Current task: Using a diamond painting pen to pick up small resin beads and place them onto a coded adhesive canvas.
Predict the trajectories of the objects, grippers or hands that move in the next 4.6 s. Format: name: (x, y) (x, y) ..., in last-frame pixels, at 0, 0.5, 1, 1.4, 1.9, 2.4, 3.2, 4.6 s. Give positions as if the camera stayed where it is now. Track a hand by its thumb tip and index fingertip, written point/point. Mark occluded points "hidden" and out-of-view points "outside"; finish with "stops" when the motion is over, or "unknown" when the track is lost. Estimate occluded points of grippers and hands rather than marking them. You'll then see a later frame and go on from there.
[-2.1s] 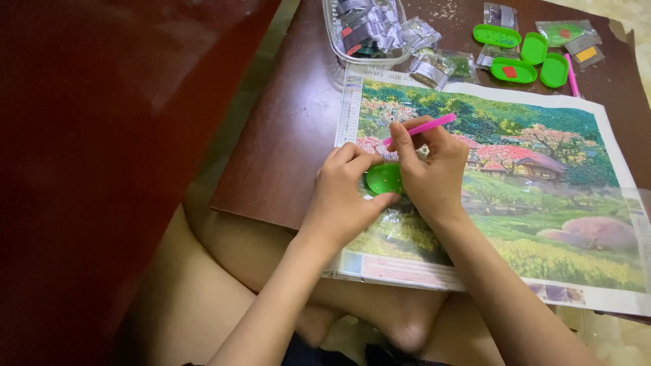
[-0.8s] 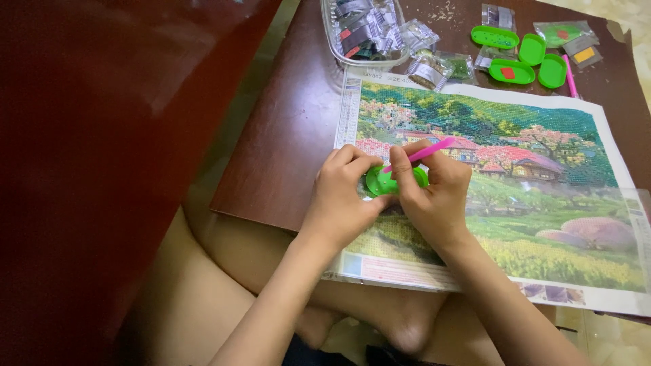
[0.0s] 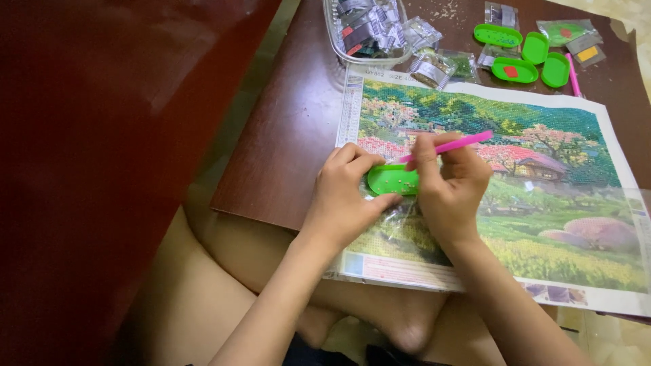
pink diamond painting pen: (445, 147) (427, 135) (424, 135) (424, 135) (444, 167) (444, 176) (453, 162) (423, 134)
right hand: (419, 135)/(409, 149) (399, 124)/(396, 133) (397, 124)/(395, 135) (397, 125)/(396, 135) (417, 157)/(412, 171) (419, 165)/(417, 180) (427, 150)/(419, 163) (396, 123)/(393, 136)

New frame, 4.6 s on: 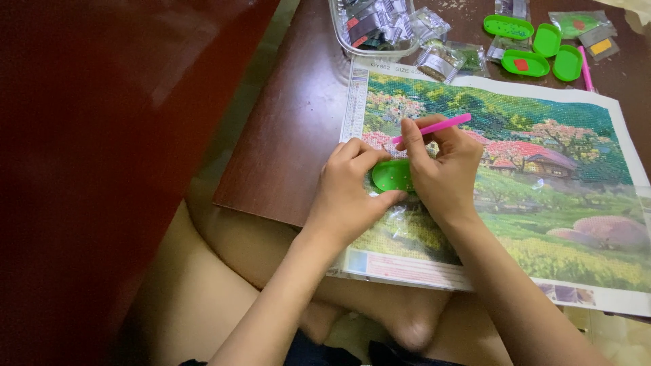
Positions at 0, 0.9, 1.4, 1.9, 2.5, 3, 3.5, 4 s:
pink diamond painting pen: (431, 129) (444, 132) (472, 179) (471, 179) (481, 170) (441, 129) (436, 130) (455, 137)
right hand: (403, 118)/(399, 131) (417, 119)/(410, 128) (451, 166)/(445, 178) (449, 167)/(444, 180) (454, 157)/(445, 168) (413, 119)/(410, 128) (410, 120)/(409, 130) (430, 125)/(421, 132)

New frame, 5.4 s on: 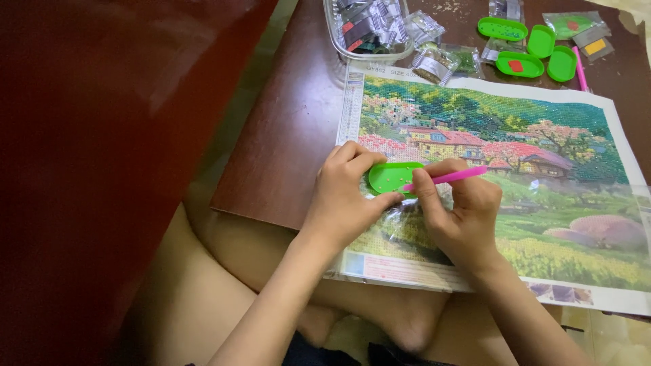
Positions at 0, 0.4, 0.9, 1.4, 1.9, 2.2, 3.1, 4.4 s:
pink diamond painting pen: (445, 179) (447, 178) (444, 180) (454, 136) (440, 125) (447, 126) (436, 128) (465, 172)
right hand: (419, 168)/(418, 180) (422, 168)/(422, 179) (418, 169)/(417, 181) (430, 126)/(421, 137) (417, 113)/(412, 127) (425, 112)/(417, 127) (414, 115)/(409, 130) (440, 159)/(434, 174)

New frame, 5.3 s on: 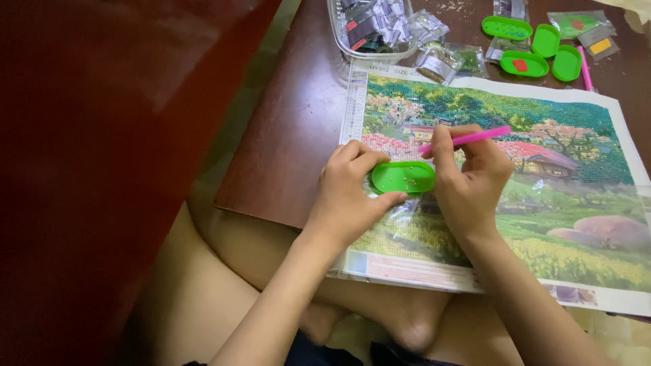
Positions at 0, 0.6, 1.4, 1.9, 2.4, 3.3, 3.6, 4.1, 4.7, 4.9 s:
pink diamond painting pen: (464, 140) (441, 130) (480, 152) (467, 178) (462, 179) (439, 130) stops
right hand: (437, 127)/(428, 141) (416, 119)/(412, 132) (456, 137)/(444, 147) (440, 168)/(436, 179) (435, 169)/(434, 181) (414, 120)/(410, 131) stops

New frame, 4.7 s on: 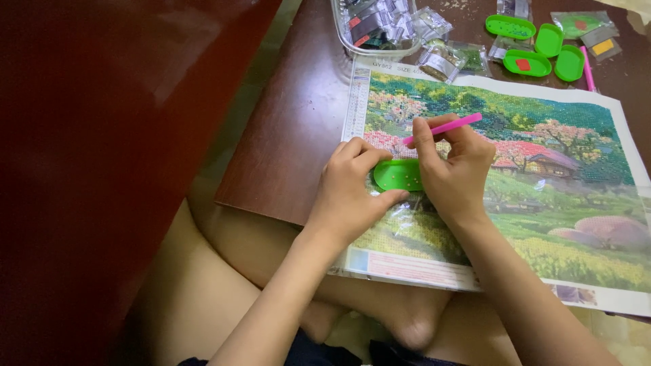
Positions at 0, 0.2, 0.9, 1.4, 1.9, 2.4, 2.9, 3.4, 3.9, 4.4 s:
pink diamond painting pen: (441, 129) (442, 128) (483, 137) (488, 176) (495, 166) (497, 166) (471, 175) (489, 168) (493, 162) (480, 158)
green oval tray with pale beads: (404, 175) (404, 175) (407, 175) (408, 176) (406, 176) (407, 175) (414, 172) (430, 158) (403, 171) (403, 173)
left hand: (403, 194)/(390, 159) (403, 194)/(391, 160) (405, 195)/(392, 158) (405, 198)/(391, 160) (404, 199)/(391, 160) (404, 197)/(391, 160) (404, 195)/(389, 151) (406, 192)/(383, 142) (407, 189)/(389, 153) (405, 189)/(389, 155)
right hand: (417, 118)/(413, 131) (417, 117)/(413, 130) (458, 121)/(447, 126) (454, 157)/(459, 154) (462, 155)/(457, 161) (468, 152)/(460, 156) (427, 187)/(439, 156) (442, 181)/(461, 146) (463, 148)/(455, 128) (455, 150)/(446, 162)

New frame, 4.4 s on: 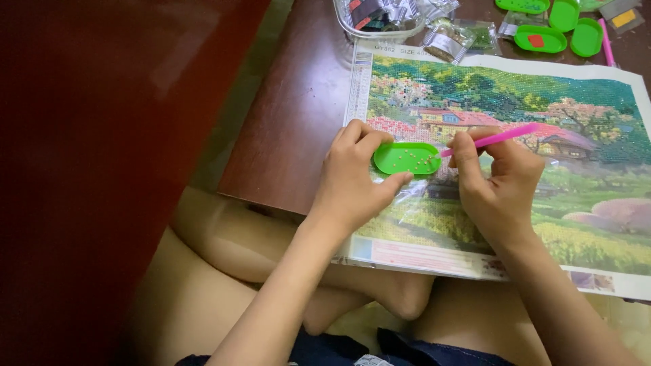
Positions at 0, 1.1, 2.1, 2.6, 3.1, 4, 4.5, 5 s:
pink diamond painting pen: (488, 140) (487, 136) (474, 107) (471, 107) (507, 137) (492, 139) (482, 110) (477, 110)
right hand: (461, 133)/(452, 146) (459, 128)/(451, 142) (446, 99)/(437, 112) (444, 101)/(435, 113) (477, 125)/(465, 137) (463, 130)/(453, 148) (454, 101)/(444, 113) (450, 102)/(440, 112)

